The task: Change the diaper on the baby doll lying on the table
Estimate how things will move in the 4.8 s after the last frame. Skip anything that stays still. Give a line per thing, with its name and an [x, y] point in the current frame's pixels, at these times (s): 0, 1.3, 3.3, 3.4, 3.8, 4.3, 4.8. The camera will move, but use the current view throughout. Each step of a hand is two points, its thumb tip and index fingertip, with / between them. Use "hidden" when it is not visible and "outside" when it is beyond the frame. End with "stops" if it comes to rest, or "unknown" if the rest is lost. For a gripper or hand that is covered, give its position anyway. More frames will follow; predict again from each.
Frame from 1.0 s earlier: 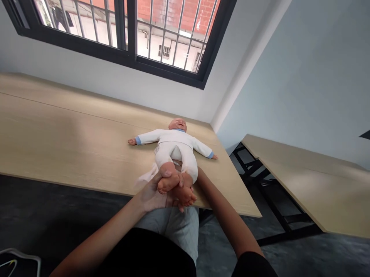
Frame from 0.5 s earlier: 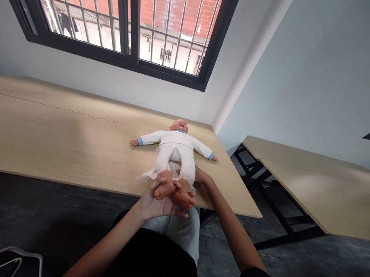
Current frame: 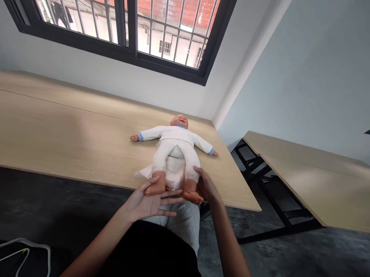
white disposable diaper: [174, 168] [172, 161] [167, 147] [173, 153] [173, 151] [168, 149] [169, 147]
left hand: [161, 177]/[173, 189] [146, 183]/[145, 169] [185, 152]/[188, 145] unknown
right hand: [195, 166]/[185, 167] [184, 173]/[173, 165] [192, 144]/[192, 147] [189, 148]/[190, 148] [185, 160]/[186, 152] [201, 143]/[200, 142] [194, 157]/[197, 154]

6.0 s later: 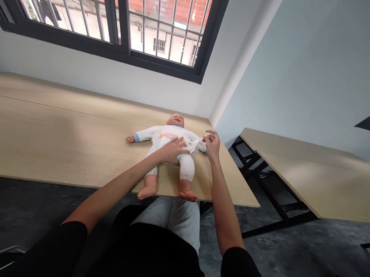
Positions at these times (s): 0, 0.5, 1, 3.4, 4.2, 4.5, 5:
white disposable diaper: [168, 146] [168, 146] [168, 146] [173, 150] stops
left hand: [180, 162]/[188, 156] [181, 163]/[190, 154] [181, 161]/[189, 146] unknown
right hand: [203, 136]/[205, 133] [186, 138]/[183, 138] [196, 135]/[188, 136] [197, 136]/[190, 142] [197, 136]/[190, 142] [197, 136]/[190, 142] [187, 133]/[186, 137]

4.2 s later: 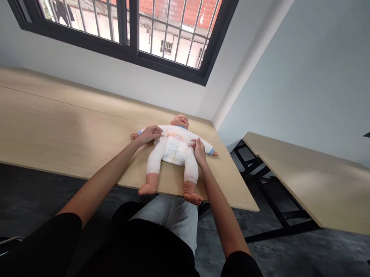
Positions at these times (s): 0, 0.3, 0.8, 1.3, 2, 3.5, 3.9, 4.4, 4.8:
left hand: [164, 137]/[161, 133] [165, 135]/[159, 135] [163, 129]/[157, 132] [162, 127]/[157, 131] [161, 129]/[158, 131] [154, 127]/[151, 129] [153, 125]/[151, 128] [157, 126]/[154, 130] [169, 134]/[167, 136]
right hand: [199, 137]/[192, 142] [199, 136]/[192, 142] [189, 133]/[188, 138] [158, 133]/[161, 137] [161, 133]/[162, 135] [171, 131]/[169, 134] [173, 133]/[172, 134] [165, 130]/[162, 132] [169, 144]/[169, 138]

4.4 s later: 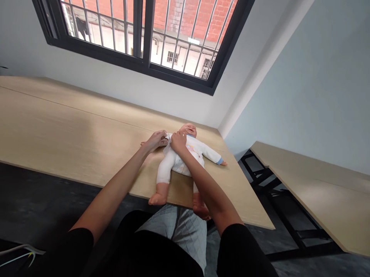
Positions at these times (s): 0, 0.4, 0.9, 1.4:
left hand: [169, 135]/[165, 138] [181, 143]/[178, 146] [185, 149]/[184, 153] [183, 147]/[184, 149]
right hand: [175, 139]/[172, 140] [179, 153]/[179, 147] [191, 148]/[189, 142] [194, 148]/[199, 145]

